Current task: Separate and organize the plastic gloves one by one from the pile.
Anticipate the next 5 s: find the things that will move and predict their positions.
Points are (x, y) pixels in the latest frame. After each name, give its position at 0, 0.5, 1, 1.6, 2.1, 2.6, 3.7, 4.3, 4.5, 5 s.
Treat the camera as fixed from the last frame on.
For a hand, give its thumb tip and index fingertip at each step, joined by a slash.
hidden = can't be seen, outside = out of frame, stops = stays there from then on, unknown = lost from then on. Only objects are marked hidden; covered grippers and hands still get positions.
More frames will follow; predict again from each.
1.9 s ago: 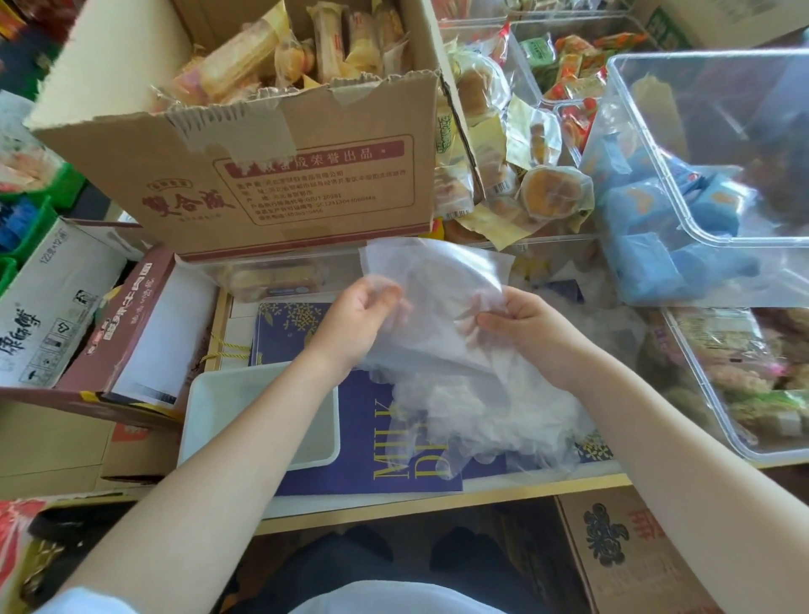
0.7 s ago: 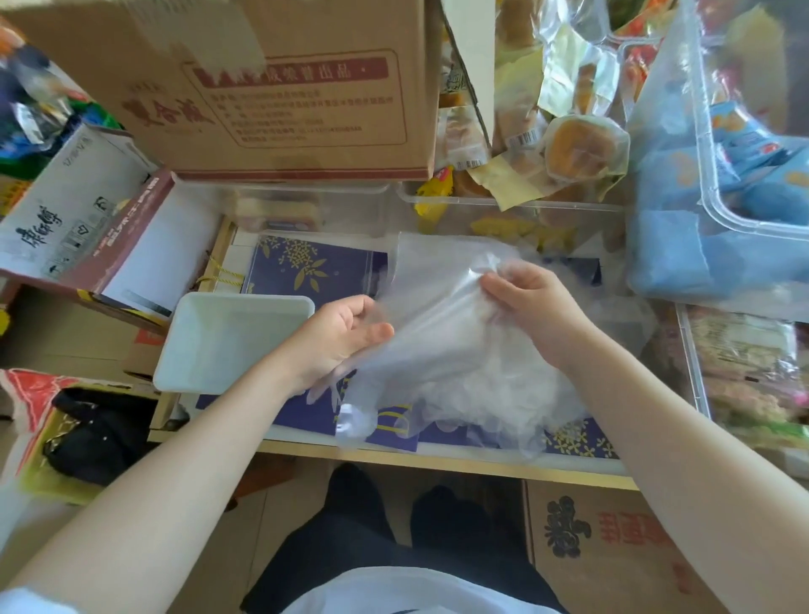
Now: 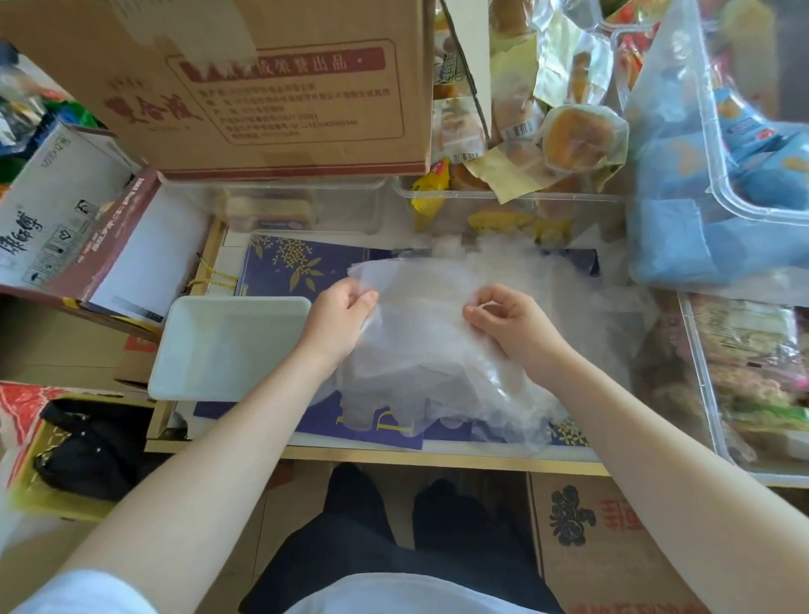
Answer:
stack of clear plastic gloves: (411, 342) (372, 343) (379, 311) (363, 279) (350, 325) (325, 309) (349, 247) (365, 291) (370, 295) (391, 291)
clear plastic glove: hidden (499, 343) (499, 257) (436, 269) (410, 290) (382, 296) (370, 302) (399, 291) (404, 294) (409, 287)
left hand: (371, 290)/(374, 299) (328, 292)/(328, 297) (332, 254)/(331, 269) (340, 206)/(342, 234) (345, 239)/(364, 236) (361, 248)/(341, 254) (341, 209)/(357, 210) (367, 234)/(397, 228) (373, 241)/(397, 233) (385, 272)/(381, 190)
right hand: (466, 306)/(470, 313) (496, 362)/(490, 346) (511, 280)/(516, 267) (460, 220)/(424, 215) (454, 241)/(454, 221) (541, 191)/(447, 245) (357, 279)/(348, 276) (418, 219)/(417, 225) (435, 217)/(428, 226) (447, 220)/(440, 217)

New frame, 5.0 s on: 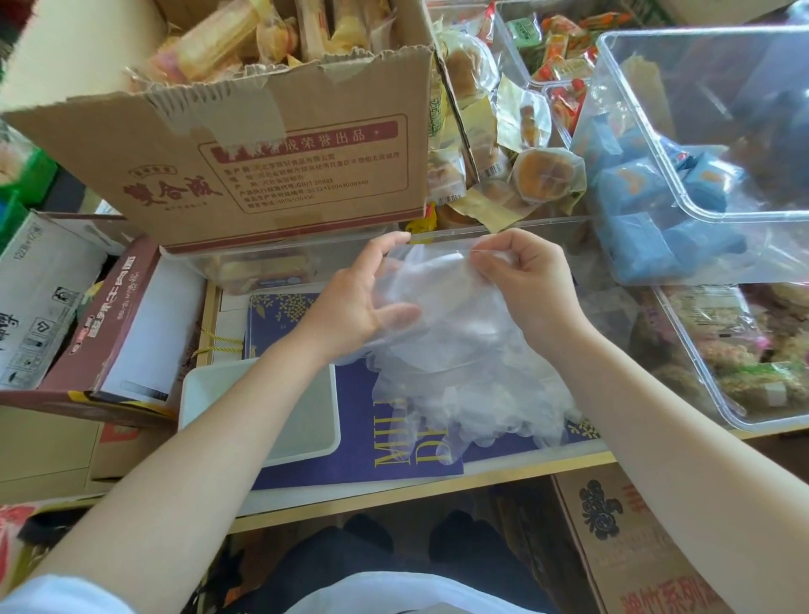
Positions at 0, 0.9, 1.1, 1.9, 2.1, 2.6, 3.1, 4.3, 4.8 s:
stack of clear plastic gloves: (436, 323) (434, 309) (428, 311) (432, 343) (419, 348) (398, 380) (376, 380) (372, 381) (359, 335)
left hand: (430, 307)/(414, 236) (415, 278)/(419, 273) (393, 262)/(403, 261) (398, 303)/(405, 308) (388, 304)/(393, 311) (359, 348)/(364, 356) (324, 339)/(331, 365) (342, 332)/(341, 353) (330, 296)/(335, 307)
right hand: (473, 254)/(473, 252) (480, 237)/(495, 230) (454, 269)/(460, 276) (464, 307)/(470, 312) (485, 356)/(495, 357) (511, 391)/(502, 358) (516, 311)/(515, 321) (501, 336)/(537, 338) (536, 292)/(544, 294)

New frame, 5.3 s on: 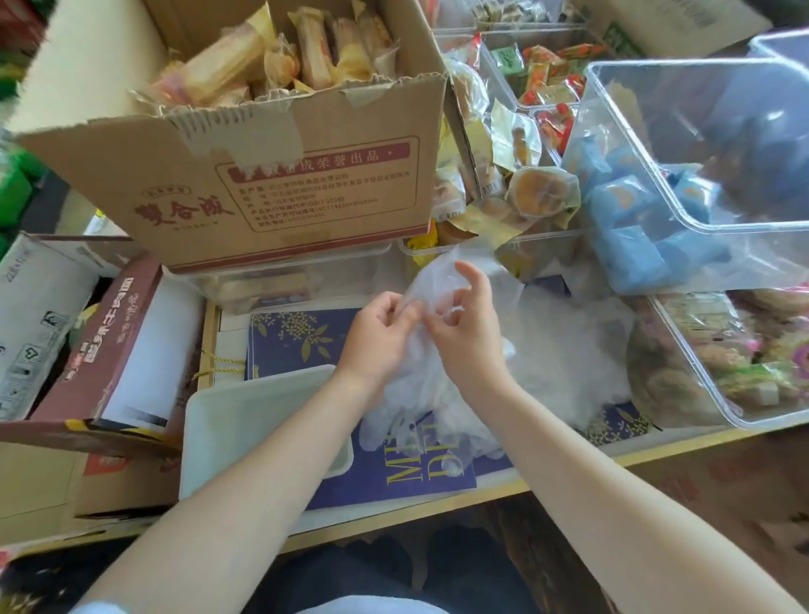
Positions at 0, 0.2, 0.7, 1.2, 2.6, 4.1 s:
stack of clear plastic gloves: (411, 354) (411, 366) (414, 352) (420, 329) (434, 361) (463, 333)
clear plastic glove: (468, 310) (459, 309) (452, 320) hidden hidden hidden
left hand: (418, 300)/(416, 321) (402, 304)/(415, 298) (401, 306)/(414, 301) (385, 286)/(410, 294) (417, 303)/(415, 314) (422, 304)/(432, 307)
right hand: (430, 311)/(450, 261) (406, 317)/(425, 284) (415, 331)/(399, 302) (460, 288)/(465, 302) (470, 341)/(450, 337) (501, 351)/(505, 361)

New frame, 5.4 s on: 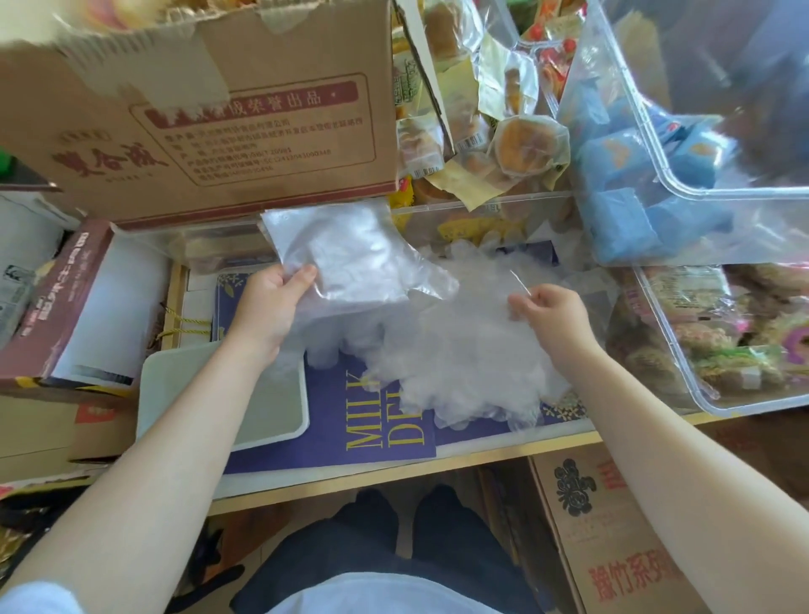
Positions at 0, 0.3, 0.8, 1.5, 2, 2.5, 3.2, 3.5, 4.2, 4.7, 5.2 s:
stack of clear plastic gloves: (348, 272) (333, 253) (360, 296) (359, 251) (335, 281) (334, 265) (321, 220) (341, 238) (308, 358) (280, 379) (342, 316)
clear plastic glove: (480, 323) (484, 317) (497, 337) (481, 325) (470, 350) (466, 324) (463, 321) (385, 370) (385, 337) (356, 349) (384, 303)
left hand: (310, 268)/(317, 283) (295, 242)/(301, 261) (336, 285)/(343, 303) (325, 241)/(340, 247) (307, 277)/(303, 301) (302, 256)/(304, 278) (288, 180)/(302, 202) (320, 218)/(333, 228) (348, 311)/(365, 326) (325, 325)/(343, 336) (321, 287)/(304, 311)
right hand: (511, 296)/(516, 312) (518, 252)/(498, 269) (542, 318)/(544, 342) (537, 254)/(519, 280) (510, 327)/(491, 330) (493, 313)/(486, 316) (443, 285)/(435, 292) (386, 338)/(367, 342) (374, 269)/(380, 242) (354, 285)/(367, 292) (392, 253)/(363, 204)

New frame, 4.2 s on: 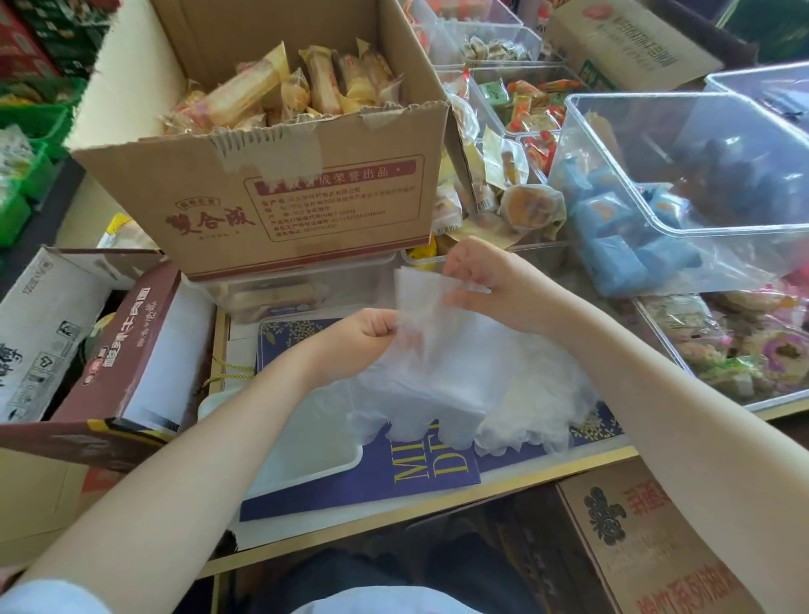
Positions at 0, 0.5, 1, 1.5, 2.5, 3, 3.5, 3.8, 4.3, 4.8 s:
stack of clear plastic gloves: (392, 373) (378, 388) (415, 339) (397, 357) (385, 371) (408, 377) (433, 358) (465, 348) (492, 330) (494, 351)
clear plastic glove: (453, 354) (435, 363) (451, 325) (427, 332) (433, 351) hidden hidden hidden hidden hidden
left hand: (422, 333)/(443, 342) (414, 341)/(431, 348) (395, 315)/(381, 337) (405, 310)/(401, 330) (395, 321)/(412, 324) (394, 352)/(373, 374) (427, 313)/(411, 334) (432, 302)/(431, 319) (468, 310)/(463, 309) (459, 328)/(463, 326)
right hand: (441, 298)/(445, 276) (430, 310)/(443, 314) (454, 284)/(435, 246) (452, 277)/(453, 279) (431, 309)/(444, 306) (436, 291)/(453, 300) (461, 304)/(456, 306) (530, 267)/(484, 303) (511, 301)/(506, 302) (506, 319)/(504, 315)

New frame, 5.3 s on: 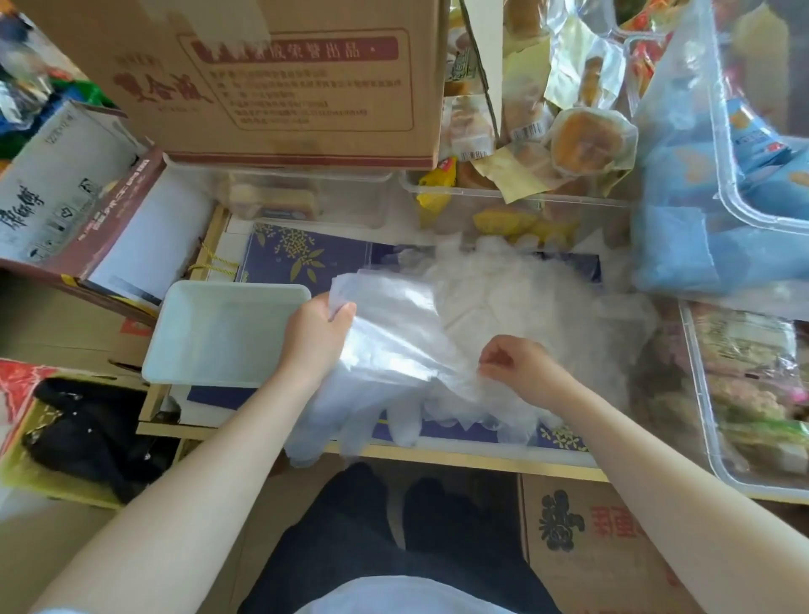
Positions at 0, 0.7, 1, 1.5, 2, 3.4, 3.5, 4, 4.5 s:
stack of clear plastic gloves: (379, 354) (373, 346) (402, 365) (457, 366) (452, 359) (467, 311) (468, 305) (461, 317) (437, 320)
clear plastic glove: hidden (497, 328) (507, 289) (516, 260) (511, 256) hidden hidden hidden hidden
left hand: (345, 301)/(343, 324) (336, 292)/(333, 314) (394, 302)/(384, 324) (457, 285)/(473, 292) (430, 276)/(444, 280) (438, 257)/(475, 285) (464, 275)/(469, 286) (434, 270)/(463, 274) (407, 265)/(430, 268)
right hand: (482, 368)/(481, 365) (514, 323)/(516, 335) (536, 274)/(536, 282) (501, 315)/(490, 326) (524, 234)/(525, 226) (455, 277)/(430, 279) (464, 292)/(422, 280) (505, 253)/(510, 220) (476, 298)/(457, 293)

